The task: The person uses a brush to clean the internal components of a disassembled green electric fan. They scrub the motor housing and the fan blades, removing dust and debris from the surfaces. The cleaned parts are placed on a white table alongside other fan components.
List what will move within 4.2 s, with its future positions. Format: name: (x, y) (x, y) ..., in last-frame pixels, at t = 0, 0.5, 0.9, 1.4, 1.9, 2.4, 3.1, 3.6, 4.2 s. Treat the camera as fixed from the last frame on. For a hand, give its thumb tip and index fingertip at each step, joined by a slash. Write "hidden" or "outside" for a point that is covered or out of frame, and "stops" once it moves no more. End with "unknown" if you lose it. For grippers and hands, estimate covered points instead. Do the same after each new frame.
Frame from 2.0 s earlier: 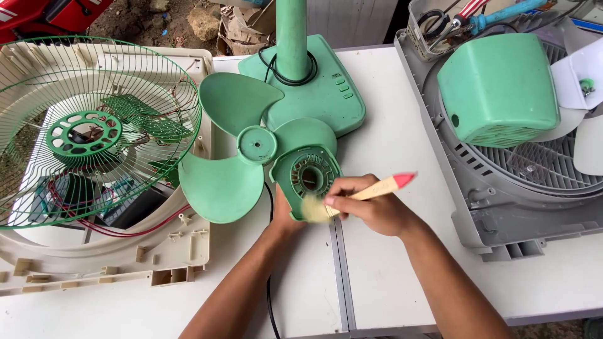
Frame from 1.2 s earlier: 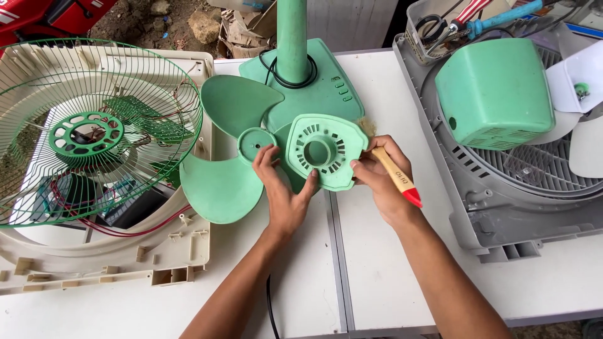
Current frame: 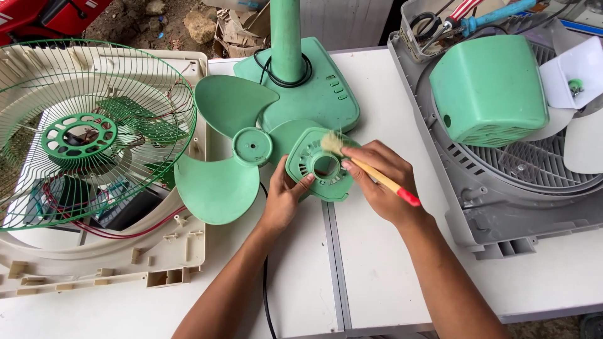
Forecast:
wooden paintbrush with red tip: (370, 170) (381, 166) (362, 152) (334, 175) (343, 145) (336, 165) (345, 163) (369, 167) (368, 172)
green slotted motor cover plate: (323, 165) (328, 171) (329, 169) (325, 169) (325, 167) (321, 166) (317, 160) (318, 159) (314, 149)
left hand: (314, 171)/(308, 155) (321, 178)/(315, 161) (321, 174)/(317, 155) (317, 174)/(315, 164) (315, 165)/(316, 162) (313, 169)/(315, 160) (306, 162)/(307, 150) (302, 159)/(303, 151) (297, 157)/(297, 147)
right hand: (350, 160)/(344, 153) (354, 158)/(352, 161) (341, 144)/(339, 141) (318, 168)/(310, 165) (331, 148)/(322, 142) (318, 160)/(311, 156) (331, 152)/(326, 147) (353, 165)/(348, 169) (353, 167)/(350, 161)

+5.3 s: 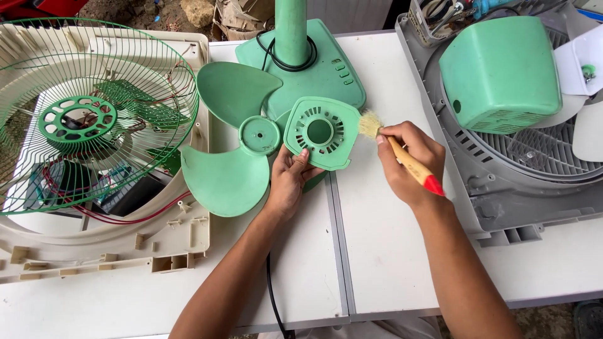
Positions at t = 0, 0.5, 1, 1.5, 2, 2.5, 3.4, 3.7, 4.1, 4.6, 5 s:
wooden paintbrush with red tip: (402, 154) (418, 146) (392, 143) (377, 152) (406, 147) (381, 216) (411, 165) (416, 149) (411, 151) (365, 170) (387, 159)
green slotted motor cover plate: (321, 133) (329, 143) (334, 160) (333, 165) (323, 158) (319, 161) (321, 174) (306, 169) (308, 161) (306, 161) (329, 149)
left hand: (304, 149)/(303, 139) (309, 151)/(311, 138) (305, 148)/(310, 134) (336, 164)/(325, 142) (322, 154)/(316, 138) (313, 152)/(310, 148) (314, 161)/(326, 152) (312, 167)/(316, 155) (306, 157)/(313, 146) (308, 159)/(311, 147) (313, 168)/(302, 139)
right hand: (378, 141)/(375, 140) (391, 138)/(390, 137) (359, 145)/(370, 133) (349, 144)/(358, 141) (378, 145)/(361, 138) (349, 197)/(338, 206) (381, 147)/(361, 160) (392, 131)/(374, 137) (392, 134)/(371, 144) (334, 175)/(345, 140) (347, 160)/(353, 145)

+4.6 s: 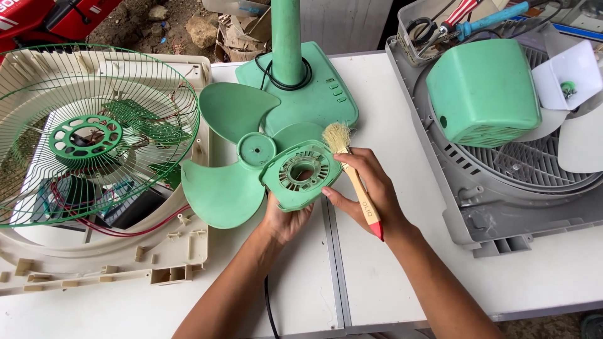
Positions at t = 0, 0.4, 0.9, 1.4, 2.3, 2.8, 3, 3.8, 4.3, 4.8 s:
wooden paintbrush with red tip: (357, 183) (378, 172) (381, 165) (367, 196) (351, 223) (394, 176) (369, 192) (366, 219) (394, 190) (399, 205)
green slotted motor cover plate: (301, 174) (323, 163) (340, 177) (321, 162) (323, 160) (323, 165) (318, 171) (319, 168) (309, 179) (308, 170)
left hand: (304, 173)/(307, 161) (309, 182)/(299, 154) (327, 191)/(341, 177) (317, 177)/(320, 166) (315, 180)/(321, 167) (318, 175)/(323, 170) (317, 178)/(323, 171) (313, 176)/(320, 174) (292, 169)/(301, 186) (292, 165)/(305, 168)
right hand: (328, 188)/(338, 154) (341, 173)/(346, 159) (354, 174)/(353, 150) (347, 184)/(331, 182) (331, 208)/(319, 209) (379, 159)/(366, 156) (357, 174)/(344, 170) (349, 189)/(337, 186) (372, 171)/(356, 175) (375, 192)/(359, 205)

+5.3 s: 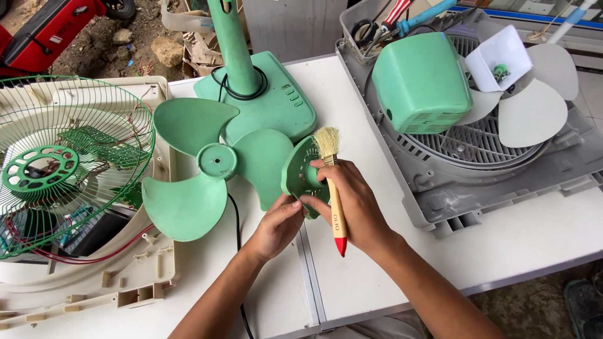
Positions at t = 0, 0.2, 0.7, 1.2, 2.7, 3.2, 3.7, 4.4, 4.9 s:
wooden paintbrush with red tip: (334, 191) (346, 186) (431, 161) (529, 129) (537, 142) (349, 173) (333, 155) (372, 148) (359, 157)
green slotted motor cover plate: (306, 176) (310, 175) (382, 143) (501, 136) (475, 171) stops
green three-blade fan propeller: (217, 161) (217, 161) (217, 161) (217, 161) (217, 161) (208, 158) (272, 180) (284, 180) (278, 164)
left hand: (297, 198)/(311, 177) (305, 203)/(312, 172) (321, 212)/(319, 163) (324, 202)/(321, 171) (306, 195)/(315, 194) (241, 176)/(204, 144) (285, 204)/(272, 161) (272, 203)/(256, 159) (286, 191)/(248, 147)
right hand: (307, 196)/(319, 180) (313, 195)/(332, 176) (385, 179)/(410, 145) (502, 152)/(517, 122) (502, 130)/(515, 127) (330, 176)/(331, 163) (309, 162)/(315, 142) (348, 146)/(365, 143) (341, 152)/(353, 149)

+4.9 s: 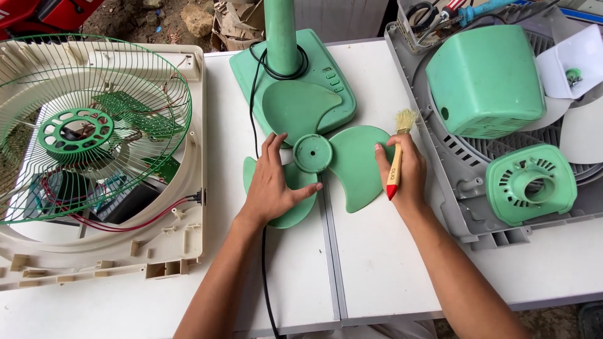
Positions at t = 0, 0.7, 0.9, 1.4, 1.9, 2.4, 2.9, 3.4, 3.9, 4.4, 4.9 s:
wooden paintbrush with red tip: (398, 154) (370, 176) (370, 169) (399, 166) (385, 167) (343, 179) (360, 164) (351, 186) (371, 167) (370, 173) (366, 169)
green three-blade fan propeller: (313, 153) (318, 158) (321, 160) (325, 167) stops
left hand: (319, 183)/(284, 133) (331, 205)/(296, 144) (331, 210)/(304, 150) (330, 217)/(312, 154) (321, 202)/(307, 154) (329, 215)/(301, 148) (330, 217)/(299, 149) (330, 216)/(298, 149) (331, 215)/(300, 150) (328, 206)/(297, 146) (322, 196)/(299, 143)
right hand: (378, 147)/(393, 146) (359, 160)/(367, 145) (355, 160)/(356, 150) (381, 155)/(378, 149) (365, 161)/(365, 153) (332, 177)/(327, 171) (339, 160)/(334, 150) (333, 182)/(326, 179) (349, 165)/(343, 160) (348, 169)/(343, 172) (345, 163)/(340, 159)

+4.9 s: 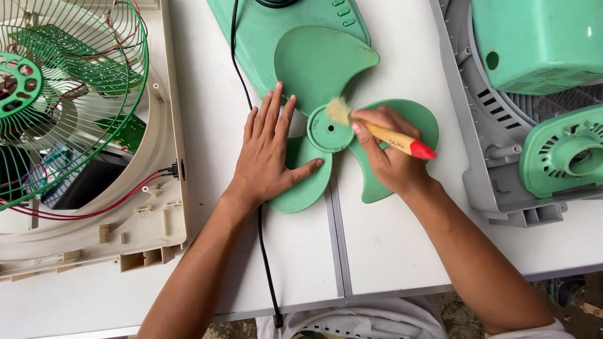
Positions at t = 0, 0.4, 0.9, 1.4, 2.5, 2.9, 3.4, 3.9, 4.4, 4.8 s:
wooden paintbrush with red tip: (382, 133) (386, 138) (398, 137) (378, 145) (354, 145) (374, 129) (362, 152) (379, 132) (348, 114) (349, 97)
green three-blade fan propeller: (331, 128) (332, 130) (331, 131) (332, 130) (332, 129) (332, 130) (334, 141) (334, 165) stops
left hand: (325, 163)/(296, 97) (324, 161)/(296, 95) (319, 152)/(297, 97) (319, 152)/(297, 98) (319, 151)/(307, 105) (318, 151)/(312, 114) (318, 163)/(312, 126) (296, 131)/(279, 100) (301, 133)/(269, 94) (322, 153)/(270, 92)
right hand: (357, 125)/(350, 120) (356, 130)/(350, 129) (370, 131)/(372, 140) (351, 143)/(348, 149) (336, 137)/(332, 129) (356, 120)/(355, 113) (346, 138)/(342, 133) (360, 118)/(358, 111) (334, 113)/(332, 97) (335, 93)/(334, 82)

